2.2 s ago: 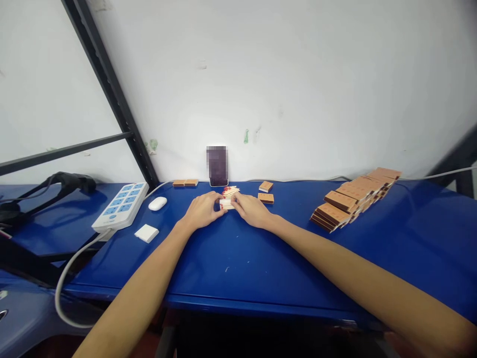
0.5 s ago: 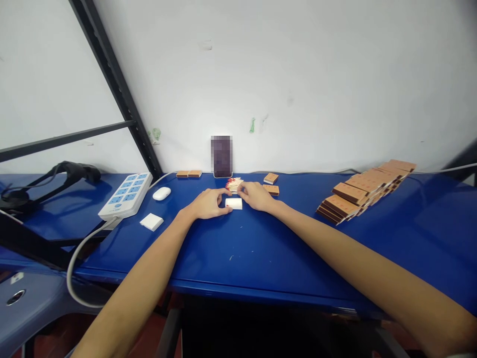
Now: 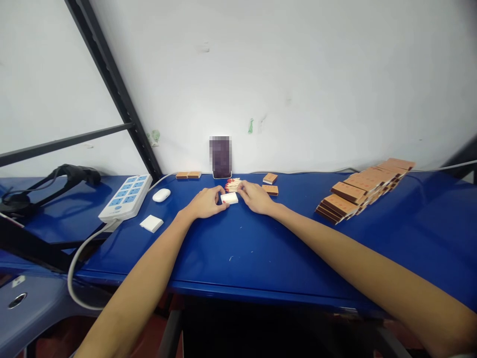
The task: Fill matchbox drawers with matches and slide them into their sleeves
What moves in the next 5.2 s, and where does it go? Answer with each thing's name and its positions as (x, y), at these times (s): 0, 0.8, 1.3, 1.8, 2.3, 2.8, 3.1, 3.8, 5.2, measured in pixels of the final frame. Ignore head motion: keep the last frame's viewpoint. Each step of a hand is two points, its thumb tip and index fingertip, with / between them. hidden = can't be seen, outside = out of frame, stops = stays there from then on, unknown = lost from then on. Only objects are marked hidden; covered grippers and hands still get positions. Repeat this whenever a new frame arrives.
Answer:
left hand: (228, 205)/(225, 199) (229, 201)/(228, 191) (230, 203)/(228, 194) (231, 209)/(228, 201) (232, 209)/(230, 199) (231, 208)/(229, 200) (226, 202)/(226, 195) (218, 194)/(225, 191) (222, 195)/(222, 198)

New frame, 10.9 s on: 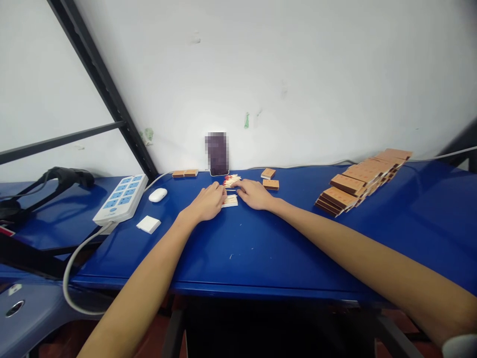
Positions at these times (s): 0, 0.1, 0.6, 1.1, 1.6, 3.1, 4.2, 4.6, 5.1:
left hand: (225, 195)/(223, 201) (224, 195)/(222, 201) (232, 198)/(226, 196) (231, 200)/(232, 191) (217, 187)/(220, 186) (223, 192)/(225, 188) (227, 195)/(226, 198) (231, 198)/(227, 195) (231, 204)/(234, 196)
right hand: (239, 190)/(231, 187) (238, 190)/(231, 188) (237, 190)/(235, 191) (238, 190)/(237, 193) (237, 188)/(238, 192) (235, 205)/(237, 197) (234, 200)/(235, 194) (240, 187)/(236, 187) (236, 187)/(231, 189)

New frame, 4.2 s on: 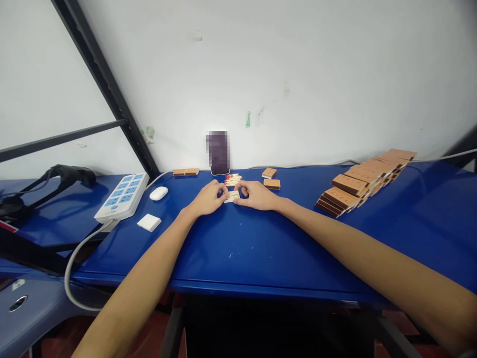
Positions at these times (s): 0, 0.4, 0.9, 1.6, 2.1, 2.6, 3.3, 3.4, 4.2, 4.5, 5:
left hand: (228, 194)/(227, 197) (231, 198)/(227, 194) (232, 203)/(235, 195) (232, 205)/(230, 202) (233, 205)/(234, 202) (232, 205)/(236, 200) (225, 199)/(226, 186) (224, 199)/(226, 186) (232, 201)/(228, 190) (232, 201)/(230, 198) (232, 203)/(231, 192)
right hand: (235, 199)/(236, 193) (241, 186)/(237, 186) (236, 186)/(232, 188) (241, 188)/(232, 187) (239, 189)/(232, 191) stops

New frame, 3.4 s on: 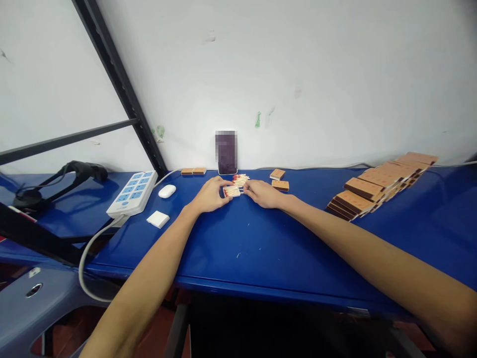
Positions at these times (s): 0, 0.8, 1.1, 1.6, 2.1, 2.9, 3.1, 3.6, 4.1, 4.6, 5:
white matchbox drawer: (232, 191) (239, 194) (239, 194) (240, 200) stops
left hand: (232, 198)/(234, 185) (240, 201)/(236, 190) (240, 200)/(237, 197) (239, 202)/(239, 191) (227, 192)/(232, 187) (227, 191)/(235, 185) (228, 191)/(236, 184) (230, 190)/(232, 189) (229, 190)/(230, 191) (226, 190)/(225, 193) (233, 191)/(233, 195)

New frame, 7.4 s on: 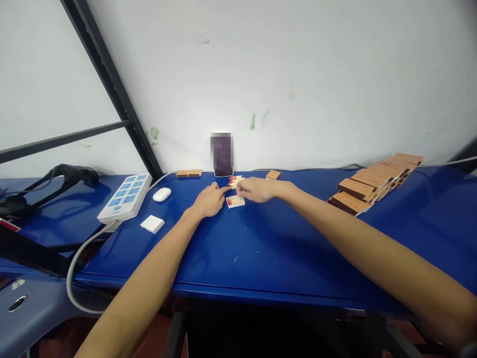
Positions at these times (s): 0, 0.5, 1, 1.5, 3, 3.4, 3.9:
right hand: (242, 194)/(244, 199) (241, 194)/(242, 197) (239, 208)/(236, 199) (240, 200)/(239, 200) (236, 188)/(235, 189) (236, 189)/(234, 189) (238, 189)/(236, 192)

